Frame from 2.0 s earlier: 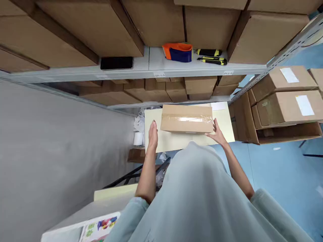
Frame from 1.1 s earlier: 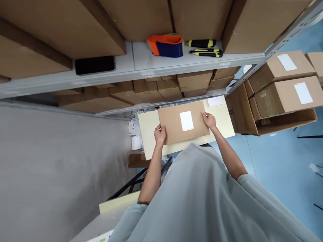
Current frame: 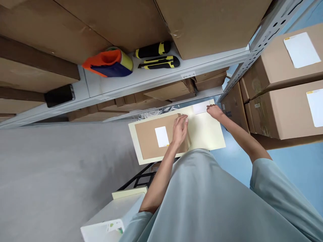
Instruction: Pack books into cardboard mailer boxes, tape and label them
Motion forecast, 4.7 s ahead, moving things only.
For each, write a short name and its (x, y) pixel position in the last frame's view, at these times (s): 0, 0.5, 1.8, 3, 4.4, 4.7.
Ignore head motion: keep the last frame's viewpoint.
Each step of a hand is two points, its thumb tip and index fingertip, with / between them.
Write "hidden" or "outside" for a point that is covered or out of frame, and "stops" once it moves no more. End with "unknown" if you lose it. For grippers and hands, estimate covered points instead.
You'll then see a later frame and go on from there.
white shipping label with yellow mark: (201, 108) (201, 108) (201, 107) (190, 110) (151, 168) (120, 178)
left hand: (188, 120)/(189, 116) (196, 117)/(197, 116) (199, 115)/(200, 112) (192, 111)/(189, 107) (148, 156)/(151, 154) (127, 178)/(142, 167)
right hand: (210, 111)/(208, 112) (208, 112)/(207, 112) (211, 110)/(208, 110) (198, 113)/(195, 105) (162, 166)/(173, 162) (142, 169)/(154, 164)

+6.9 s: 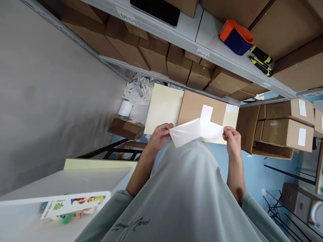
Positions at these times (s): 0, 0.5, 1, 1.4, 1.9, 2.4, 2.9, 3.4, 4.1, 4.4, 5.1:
white shipping label with yellow mark: (211, 130) (227, 132) (221, 131) (213, 117) (216, 121) (214, 120) (212, 122) (204, 121) (203, 115) stops
label backing paper: (185, 132) (115, 77) (147, 86) hidden hidden hidden hidden hidden hidden hidden hidden
left hand: (170, 131)/(168, 134) (112, 78)/(112, 78) (154, 88)/(152, 83) (210, 120)/(207, 122) (219, 124)/(213, 125) (219, 123)/(213, 124) (214, 125)/(209, 126) (204, 122)/(202, 123) (201, 116)/(200, 117) stops
right hand: (225, 129)/(224, 131) (233, 137)/(233, 138) (231, 135)/(230, 136) (212, 130)/(211, 131) (215, 134)/(211, 135) (225, 126)/(224, 127) (223, 127)/(221, 129) (214, 127)/(213, 129) (212, 119)/(210, 121) stops

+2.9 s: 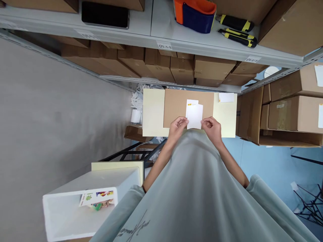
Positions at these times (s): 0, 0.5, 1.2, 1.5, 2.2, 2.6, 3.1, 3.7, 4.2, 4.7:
white shipping label with yellow mark: (194, 116) (189, 116) (192, 110) stops
left hand: (189, 120)/(187, 121) (184, 118)/(183, 120) (186, 112)/(187, 113) (186, 111)/(186, 112) (186, 111)/(186, 112) (186, 110)/(184, 103) (188, 116)/(190, 103) (190, 113)/(192, 103) (191, 120)/(191, 107) (193, 115)/(189, 104)
right hand: (201, 121)/(202, 124) (194, 122)/(195, 124) (199, 113)/(198, 115) (198, 112)/(197, 114) (198, 112)/(197, 115) (196, 111)/(198, 106) (189, 116)/(192, 102) (192, 112)/(191, 102) (189, 118)/(192, 104) (191, 112)/(196, 103)

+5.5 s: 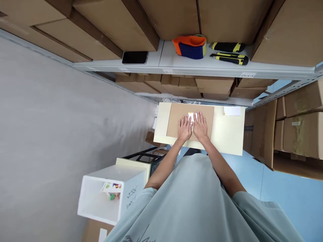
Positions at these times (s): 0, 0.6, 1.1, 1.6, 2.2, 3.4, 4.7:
taped cardboard mailer box: (190, 122) (189, 123) (200, 140) (277, 222) outside outside outside
white shipping label with yellow mark: (193, 120) (192, 122) (206, 142) (290, 235) outside outside outside
left hand: (190, 125)/(190, 117) (178, 128)/(171, 121) (178, 143)/(180, 134) (229, 203)/(238, 180) outside outside outside
right hand: (193, 123)/(194, 114) (207, 133)/(215, 127) (215, 171)/(219, 157) outside outside outside outside

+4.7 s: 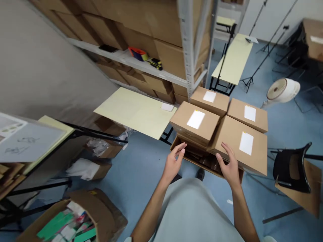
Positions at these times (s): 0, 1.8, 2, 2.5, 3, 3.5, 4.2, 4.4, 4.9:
children's math book with cartoon cover: hidden outside outside outside outside outside (62, 94) (72, 92) (61, 76)
left hand: (184, 149)/(186, 144) outside outside outside outside outside (51, 96)/(71, 100) (58, 93)/(76, 98) (63, 89)/(70, 87)
right hand: (217, 154)/(220, 144) outside outside outside outside outside/(8, 106) (69, 99)/(89, 100) (82, 98)/(100, 100) (65, 81)/(78, 87)

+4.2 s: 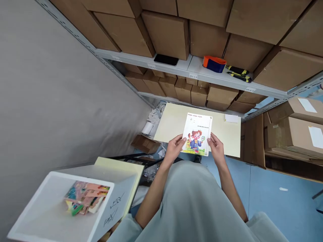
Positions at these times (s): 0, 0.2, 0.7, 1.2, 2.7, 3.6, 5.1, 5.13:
children's math book with cartoon cover: (197, 134) (198, 128) (190, 112) (180, 111) (201, 118) (204, 117) (188, 120) (187, 120)
left hand: (187, 138)/(188, 135) (190, 133)/(190, 131) (189, 126)/(193, 121) (171, 115)/(177, 118) (195, 119)/(194, 120) (192, 119)/(192, 113) (178, 125)/(177, 117) (177, 125)/(177, 119)
right hand: (208, 138)/(207, 131) (208, 132)/(208, 127) (192, 117)/(192, 119) (187, 115)/(187, 117) (206, 120)/(204, 126) (212, 122)/(214, 115) (197, 125)/(198, 118) (195, 125)/(197, 118)

